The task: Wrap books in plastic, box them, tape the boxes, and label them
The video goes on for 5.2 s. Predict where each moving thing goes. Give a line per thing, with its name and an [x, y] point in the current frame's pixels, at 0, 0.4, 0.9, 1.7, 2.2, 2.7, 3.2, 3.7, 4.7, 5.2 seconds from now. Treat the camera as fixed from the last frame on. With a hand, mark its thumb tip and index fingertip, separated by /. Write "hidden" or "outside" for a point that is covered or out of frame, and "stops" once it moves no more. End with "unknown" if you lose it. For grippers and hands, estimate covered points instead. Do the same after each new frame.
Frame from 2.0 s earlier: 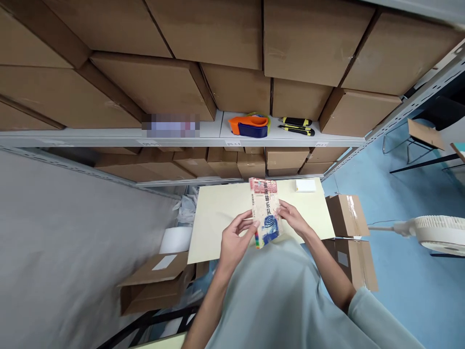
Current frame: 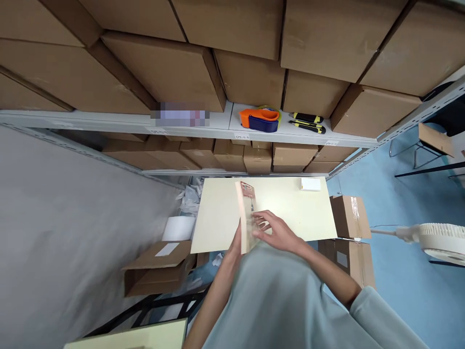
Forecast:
paperback book with red and blue illustrated cover: [246, 216] [240, 210] [213, 197] [215, 195] [215, 195] [215, 195] [215, 195] [215, 195] [213, 195] [224, 185]
translucent plastic wrapping sheet: [214, 220] [214, 220] [214, 220] [219, 218] [216, 227] [235, 219] [279, 211] [278, 217] [259, 218] [259, 218]
left hand: [249, 214]/[256, 210] [224, 220]/[222, 211] [201, 205]/[199, 200] [191, 226]/[192, 227] unknown
right hand: [252, 233]/[249, 215] [244, 214]/[251, 215] [217, 199]/[225, 200] [251, 214]/[257, 214] [246, 230]/[245, 232] [276, 208]/[276, 208] [322, 206]/[324, 207] [321, 211]/[321, 211] [221, 201]/[228, 200] [227, 195]/[231, 196]

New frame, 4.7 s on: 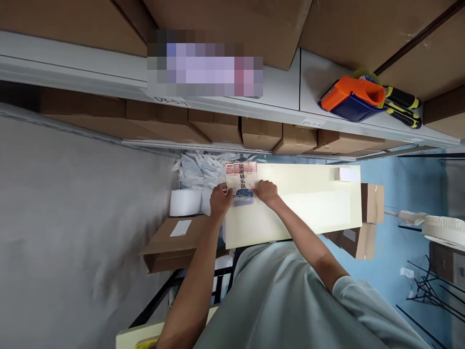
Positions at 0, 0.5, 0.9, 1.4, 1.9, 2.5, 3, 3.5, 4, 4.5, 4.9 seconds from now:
paperback book with red and blue illustrated cover: [242, 182] [257, 173] [303, 188] [326, 202] [324, 201] [324, 201] [324, 202] [325, 201] [344, 203] [331, 207] [318, 204]
translucent plastic wrapping sheet: [291, 208] [291, 208] [291, 208] [291, 208] [302, 201] [302, 201] [302, 201] [304, 198] [320, 204] [318, 205] [308, 204]
left hand: [230, 189]/[228, 187] [252, 172]/[252, 169] [309, 194]/[301, 188] [325, 202]/[318, 199] [317, 202]/[313, 199] [316, 203]/[313, 202] [318, 202]/[313, 202] [319, 205]/[313, 200] [343, 210]/[337, 203] [328, 209]/[320, 202] [307, 207]/[306, 205]
right hand: [255, 191]/[260, 188] [259, 184]/[262, 184] [323, 191]/[314, 190] [336, 206]/[333, 204] [340, 206]/[337, 206] [341, 205]/[338, 206] [339, 207]/[337, 207] [332, 204]/[334, 210] [353, 207]/[354, 208] [340, 212]/[335, 209] [327, 204]/[328, 204]

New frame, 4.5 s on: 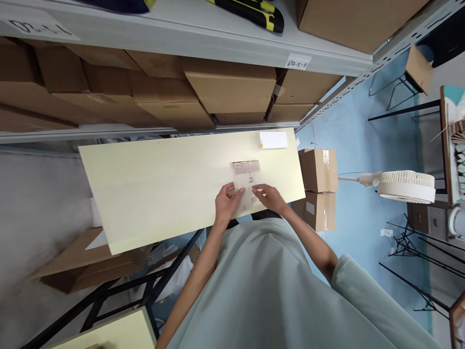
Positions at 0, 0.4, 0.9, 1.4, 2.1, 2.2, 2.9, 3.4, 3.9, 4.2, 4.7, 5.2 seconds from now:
paperback book with red and blue illustrated cover: [248, 185] [243, 184] [243, 184] [258, 187] [243, 188] [242, 190] [235, 189] [272, 180] [240, 187] stops
translucent plastic wrapping sheet: [240, 186] [237, 187] [236, 186] [250, 189] [239, 190] [237, 191] [230, 192] [255, 186] [235, 190] [235, 189] [231, 198] [231, 198]
slim yellow and black utility knife: [251, 12] [251, 12] [251, 12] [251, 12] [251, 12] [251, 12] [251, 12] [251, 12] [251, 12] [251, 12] [251, 12] outside
left hand: [241, 188]/[236, 182] [226, 191]/[227, 188] [225, 192]/[227, 185] [243, 190]/[244, 187] [230, 194]/[229, 188] [227, 196]/[227, 189] [227, 195]/[225, 190] [260, 190]/[261, 183] [229, 195]/[228, 189] [228, 197]/[227, 192] [210, 144]/[211, 136] [211, 56]/[216, 35]
right hand: [253, 190]/[250, 187] [254, 183]/[257, 183] [252, 183]/[257, 180] [269, 188]/[271, 184] [246, 196]/[245, 190] [253, 190]/[254, 185] [243, 194]/[242, 186] [280, 185]/[281, 179] [253, 191]/[253, 188] [251, 192]/[254, 187] [251, 144]/[252, 132] [249, 21]/[249, 3]

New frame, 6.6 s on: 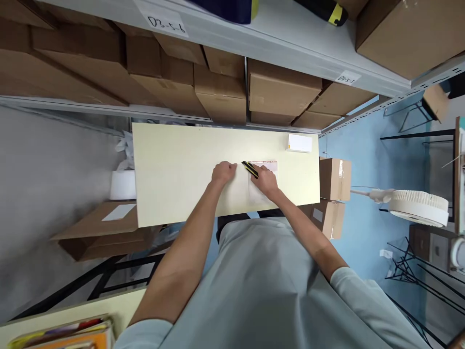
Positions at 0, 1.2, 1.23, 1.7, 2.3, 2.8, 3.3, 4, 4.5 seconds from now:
translucent plastic wrapping sheet: [243, 184] [243, 184] [244, 184] [245, 184] [248, 183] [248, 183] [251, 184] [258, 184] [258, 184]
slim yellow and black utility knife: [251, 170] [251, 184] [251, 185] [254, 197] [257, 200] [255, 202] [250, 209] [259, 211] [314, 87]
left hand: [235, 165]/[235, 170] [239, 164]/[233, 168] [239, 164]/[233, 168] [238, 163]/[234, 169] [245, 176]/[235, 168] [243, 180]/[234, 169] [243, 181]/[236, 171] [245, 178]/[241, 174] [309, 115]/[309, 109]
right hand: [255, 175]/[252, 164] [254, 191]/[253, 180] [255, 192]/[253, 181] [259, 203]/[255, 193] [259, 207]/[256, 196] [258, 210]/[255, 199] [254, 219]/[254, 206] [261, 218]/[263, 204] [319, 97]/[322, 83]

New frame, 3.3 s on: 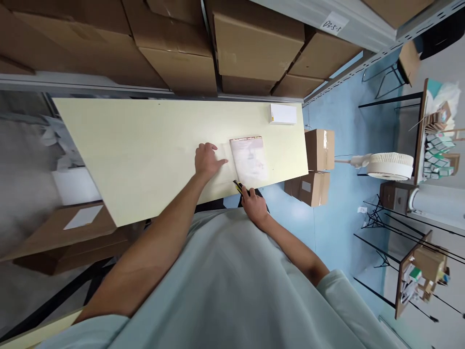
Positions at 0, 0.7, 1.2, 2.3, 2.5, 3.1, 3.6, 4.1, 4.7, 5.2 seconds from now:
paperback book with red and blue illustrated cover: [249, 161] [249, 161] [249, 161] [250, 159] [262, 158] [262, 162] [241, 166] [171, 183] [89, 166] [102, 195]
translucent plastic wrapping sheet: [237, 164] [244, 163] [244, 163] [250, 161] [262, 160] [262, 164] [242, 169] [173, 186] [92, 170] [103, 200]
slim yellow and black utility knife: [240, 189] [251, 189] [300, 31] outside stops
left hand: [227, 161]/[217, 151] [229, 158]/[223, 153] [300, 66]/[297, 59] [246, 172]/[241, 169] [257, 174]/[254, 169] [258, 167]/[253, 165] [221, 172]/[227, 170] [78, 212]/[123, 184] [67, 203]/[78, 186] [6, 208]/[7, 173]
right hand: [246, 198]/[244, 186] [254, 196]/[253, 182] [307, 45]/[308, 27] [265, 162]/[264, 158] [274, 159]/[274, 155] [263, 161]/[262, 161] [250, 165]/[245, 160] [166, 185]/[176, 169] [37, 211]/[77, 188] [76, 201]/[113, 189]

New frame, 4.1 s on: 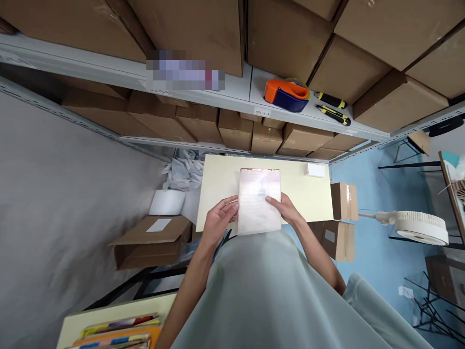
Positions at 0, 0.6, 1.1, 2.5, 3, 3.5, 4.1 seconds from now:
paperback book with red and blue illustrated cover: [259, 201] [235, 187] [234, 201] [218, 185] [219, 177] stops
translucent plastic wrapping sheet: [259, 203] [236, 189] [235, 203] [218, 187] [219, 179] stops
left hand: [236, 204]/[238, 198] [232, 200]/[233, 194] [219, 198]/[215, 186] [203, 185]/[204, 181] [211, 178]/[208, 175] [213, 200]/[214, 194] outside
right hand: [267, 199]/[263, 194] [225, 201]/[233, 195] [244, 198]/[245, 197] [229, 179]/[233, 181] [220, 181]/[230, 174] [243, 197]/[245, 181] [225, 319]/[202, 295]

